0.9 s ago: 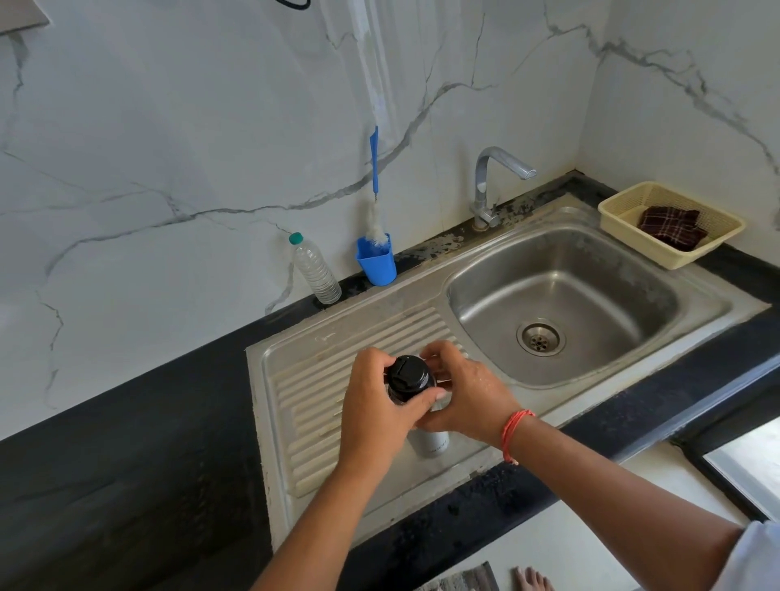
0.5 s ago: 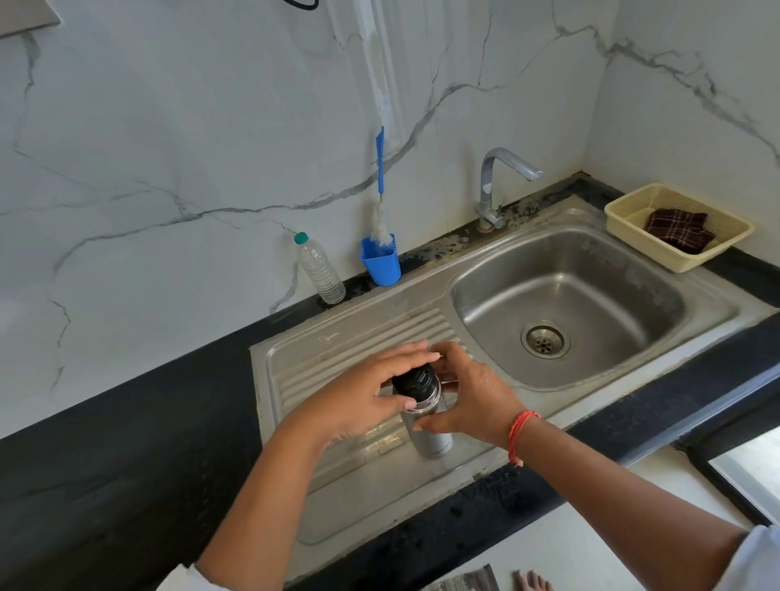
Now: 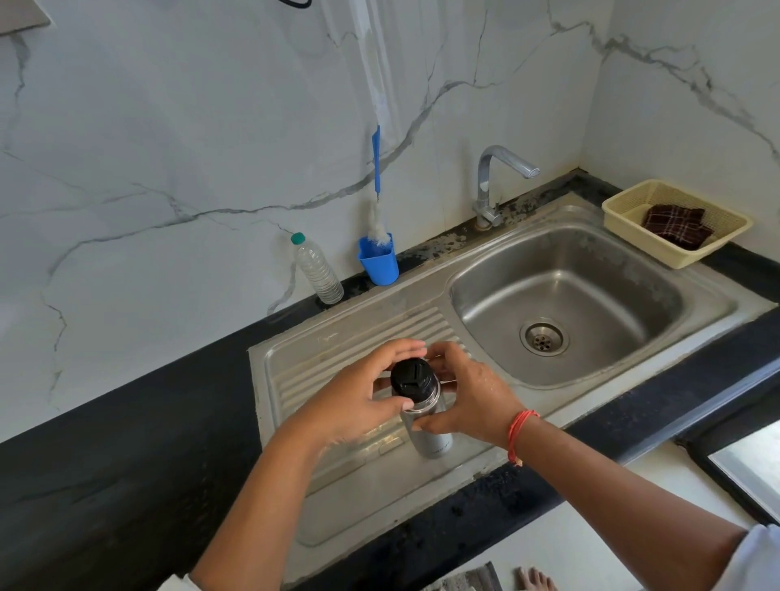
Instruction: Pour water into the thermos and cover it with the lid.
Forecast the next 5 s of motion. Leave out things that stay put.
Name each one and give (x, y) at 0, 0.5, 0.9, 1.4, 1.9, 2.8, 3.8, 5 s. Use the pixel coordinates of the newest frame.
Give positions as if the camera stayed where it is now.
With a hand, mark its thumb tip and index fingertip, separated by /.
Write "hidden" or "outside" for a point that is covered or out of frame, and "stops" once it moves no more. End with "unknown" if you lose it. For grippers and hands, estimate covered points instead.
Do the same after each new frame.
steel thermos cup lid: hidden hidden hidden hidden hidden hidden (478, 409) (407, 380)
left hand: (409, 406)/(426, 344) (412, 407)/(428, 355) (440, 398)/(412, 360) (416, 404)/(434, 350) (431, 397)/(423, 347) (443, 392)/(416, 361) (438, 425)/(414, 371) (440, 425)/(415, 389)
right hand: (412, 425)/(422, 355) (413, 425)/(423, 356) (412, 424)/(423, 358) (414, 423)/(422, 357) (415, 422)/(423, 358) (411, 427)/(412, 382) (478, 423)/(467, 391) (403, 400)/(402, 362)

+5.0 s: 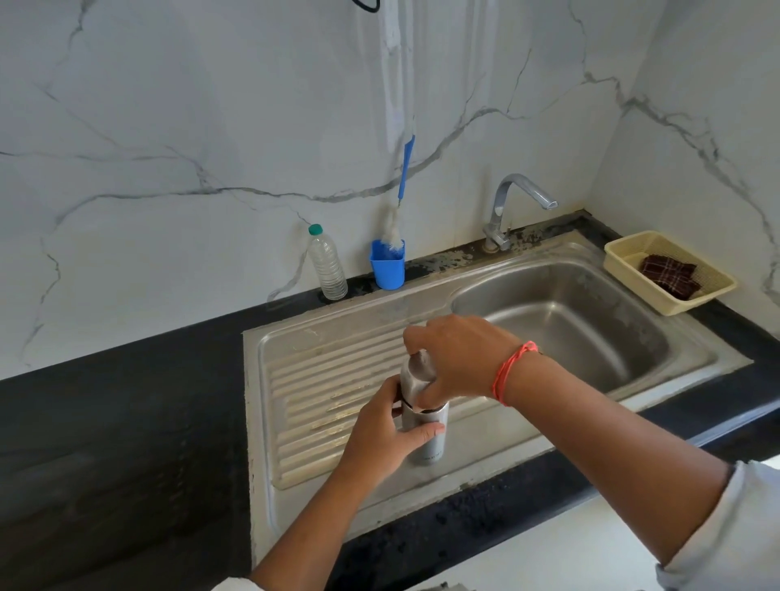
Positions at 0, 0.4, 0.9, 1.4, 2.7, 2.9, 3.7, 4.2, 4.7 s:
right hand: (415, 398)/(418, 361) (392, 377)/(425, 348) (401, 349)/(463, 374) (396, 395)/(418, 361) (410, 391)/(416, 366) (385, 355)/(450, 378) (404, 384)/(413, 348) (406, 401)/(419, 355) (397, 387)/(400, 365)

